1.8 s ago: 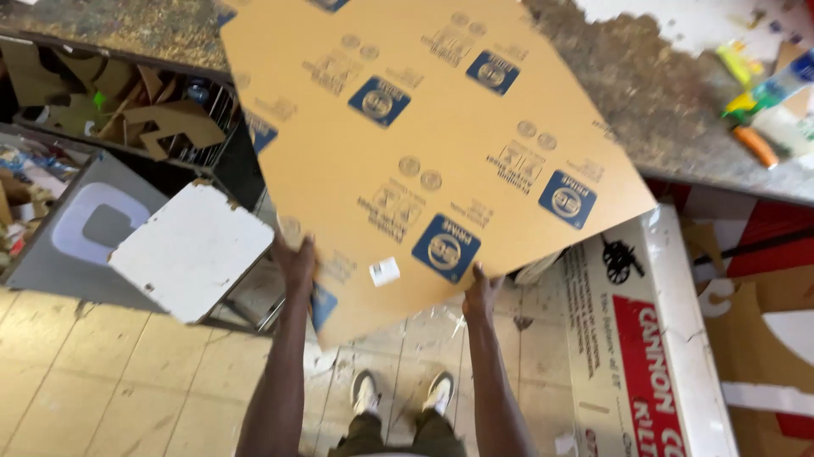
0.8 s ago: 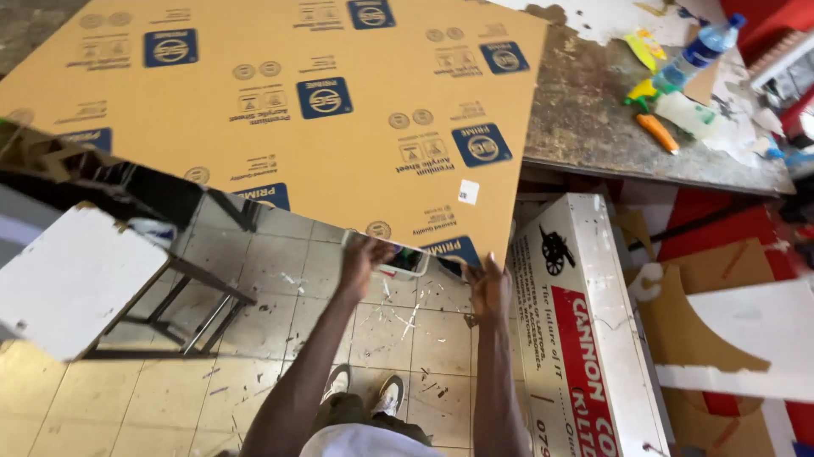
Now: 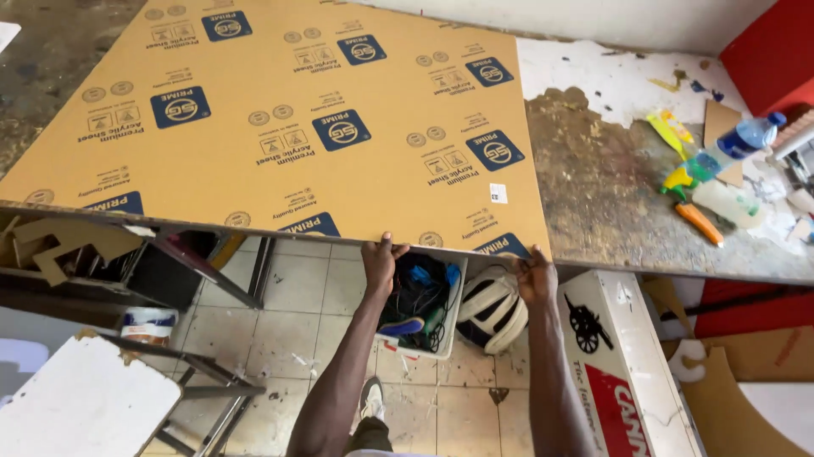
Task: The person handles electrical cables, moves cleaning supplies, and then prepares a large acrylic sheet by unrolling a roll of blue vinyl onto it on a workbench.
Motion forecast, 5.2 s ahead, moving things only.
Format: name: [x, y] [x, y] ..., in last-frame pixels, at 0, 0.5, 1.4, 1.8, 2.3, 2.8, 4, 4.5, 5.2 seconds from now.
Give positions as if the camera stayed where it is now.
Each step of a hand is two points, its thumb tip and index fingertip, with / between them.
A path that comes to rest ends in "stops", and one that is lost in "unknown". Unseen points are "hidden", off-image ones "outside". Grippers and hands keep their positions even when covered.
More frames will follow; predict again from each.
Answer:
left hand: [389, 230]/[383, 224] [388, 228]/[393, 232] [508, 239]/[510, 216] [410, 231]/[386, 206] [386, 250]/[398, 252] [387, 241]/[405, 234] outside outside outside
right hand: [536, 241]/[531, 246] [526, 236]/[520, 249] [524, 223]/[492, 212] [485, 259]/[491, 221] [517, 219]/[512, 193] [434, 257]/[427, 240] outside outside outside

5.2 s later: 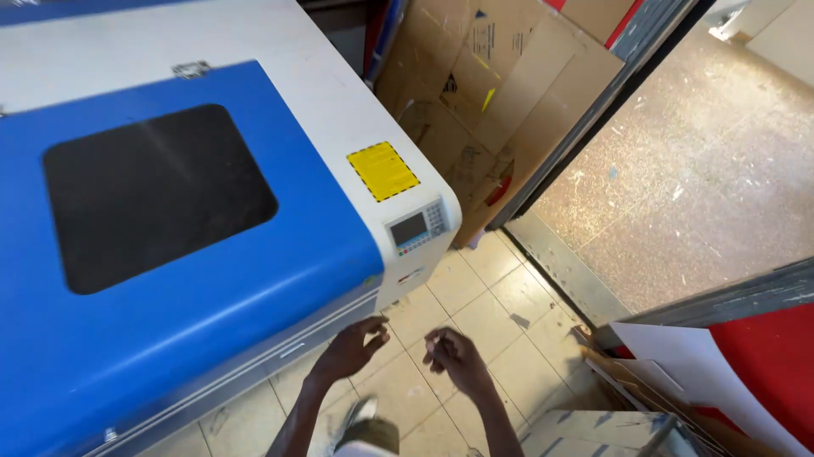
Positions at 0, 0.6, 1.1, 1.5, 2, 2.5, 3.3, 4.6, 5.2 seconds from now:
roll of blue vinyl: [385, 32] [385, 32] [385, 32] [385, 32] [406, 31] [409, 40] [378, 51] [395, 186] [439, 316]
clear plastic sleeve: hidden [379, 41] [379, 41] [379, 41] [407, 50] [418, 54] [374, 58] [349, 204] [386, 359]
left hand: [388, 337]/[389, 323] [498, 155]/[499, 158] [479, 73]/[483, 65] [448, 17]/[450, 13] outside outside outside [478, 88]/[473, 92] [593, 244]/[575, 259]
right hand: [428, 346]/[426, 347] [518, 176]/[511, 180] [457, 101]/[456, 104] [438, 45]/[433, 43] outside outside outside [451, 120]/[433, 125] [526, 268]/[503, 285]

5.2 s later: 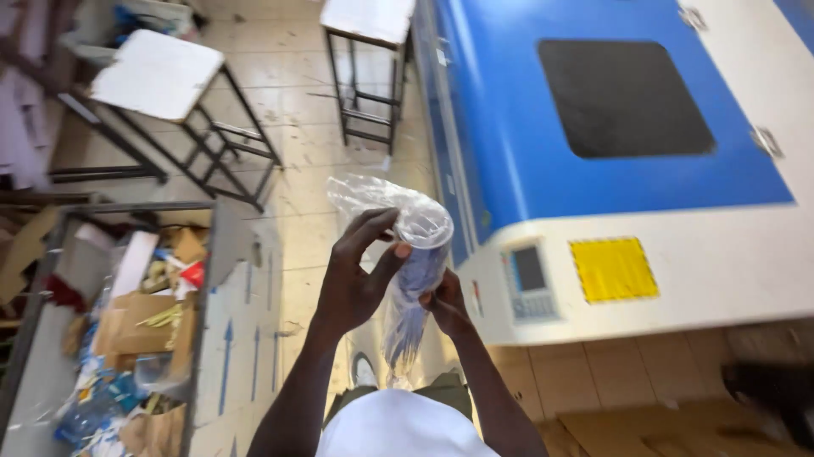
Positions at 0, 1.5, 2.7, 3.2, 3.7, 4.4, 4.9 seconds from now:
roll of blue vinyl: [417, 277] outside outside outside outside outside outside
clear plastic sleeve: [404, 235] outside outside outside outside outside outside
left hand: [408, 247]/[401, 210] outside outside outside outside outside outside
right hand: [421, 298]/[415, 279] [246, 18]/[245, 8] outside outside outside outside outside

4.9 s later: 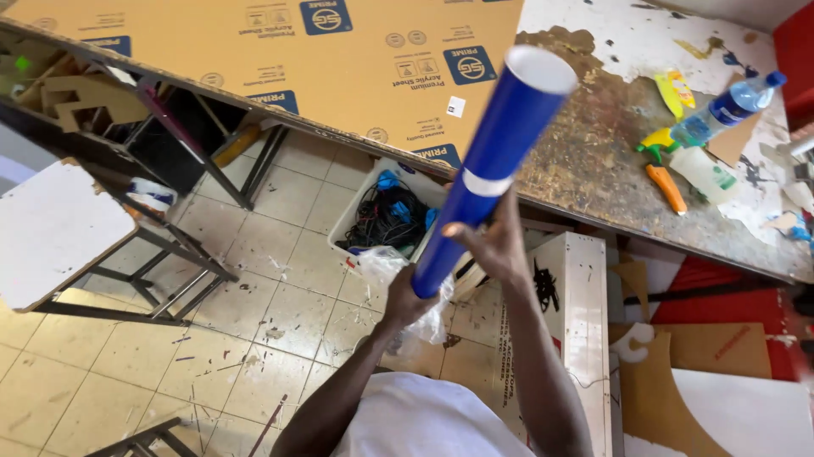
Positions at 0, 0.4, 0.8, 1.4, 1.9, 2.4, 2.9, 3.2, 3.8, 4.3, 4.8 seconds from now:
roll of blue vinyl: [477, 197] [473, 141] [499, 154] [521, 138] [522, 150] [519, 155] [520, 156] [527, 173] [505, 154] stops
clear plastic sleeve: [404, 294] [377, 273] [366, 253] [421, 206] [422, 207] [418, 212] [397, 209] [396, 245] [391, 229] [410, 207] [406, 211]
left hand: [444, 297]/[427, 270] [420, 278]/[404, 250] [409, 264]/[395, 240] [401, 243]/[362, 204] [393, 273]/[381, 249] [399, 265]/[389, 237] [421, 243]/[409, 200] [400, 283]/[398, 248] [378, 247]/[356, 205] [347, 272]/[344, 245] [336, 275]/[304, 247]
right hand: [432, 228]/[479, 170] [392, 242]/[419, 220] [445, 171]/[477, 137] [457, 168]/[476, 155] [483, 142]/[506, 121] [474, 147]/[499, 136] [432, 189]/[457, 172] [453, 191]/[477, 163] [435, 167]/[473, 152] [451, 149]/[487, 129] [468, 139]/[504, 121]

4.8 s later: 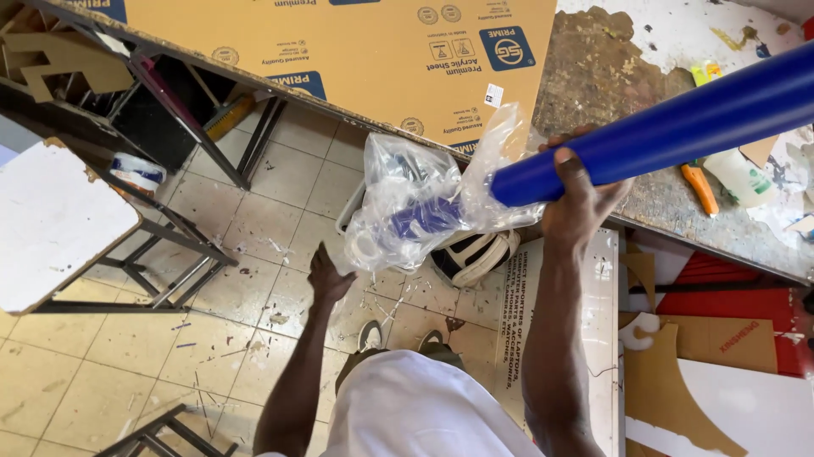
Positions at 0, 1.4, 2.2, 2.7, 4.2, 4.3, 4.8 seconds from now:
roll of blue vinyl: [591, 163] [590, 188] [581, 148] [668, 128] [718, 72] [710, 72] [675, 39]
clear plastic sleeve: [432, 203] [329, 235] [238, 69] [508, 8] outside stops
left hand: [360, 271]/[325, 241] [281, 278]/[282, 275] [285, 47]/[266, 20] outside [682, 18]/outside [645, 91]/[642, 57] [564, 160]/[560, 119]
right hand: [556, 148]/[596, 129] [557, 172]/[596, 151] [472, 176]/[497, 173] [568, 161]/[588, 154] [636, 100]/[661, 96] [629, 98]/[653, 96] [681, 65]/[681, 37]

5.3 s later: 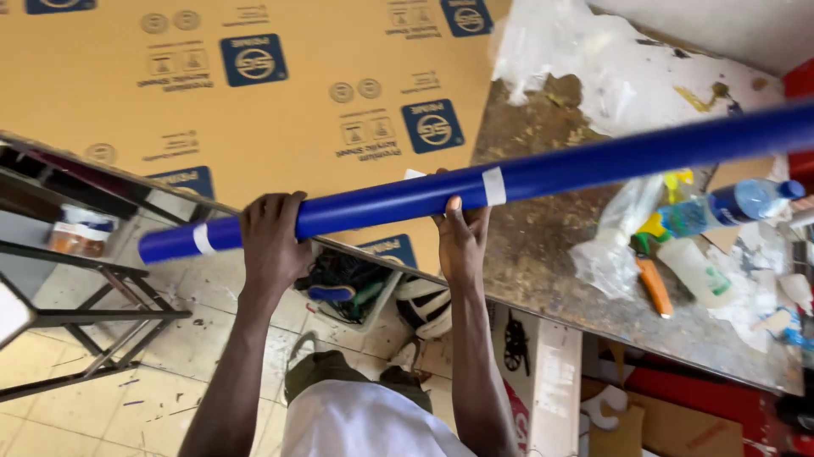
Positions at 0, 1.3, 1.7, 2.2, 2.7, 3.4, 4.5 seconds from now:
roll of blue vinyl: [464, 190] [153, 131] [146, 129] [142, 145] [164, 161] [121, 136] [140, 139]
left hand: [301, 236]/[303, 195] [2, 75]/outside outside outside outside outside [120, 131]/[124, 117]
right hand: [453, 197]/[475, 169] [201, 168]/[208, 173] [155, 153]/[143, 107] [144, 164]/[141, 122] [135, 155]/[132, 123] [130, 154]/[126, 117] [201, 178]/[231, 155]

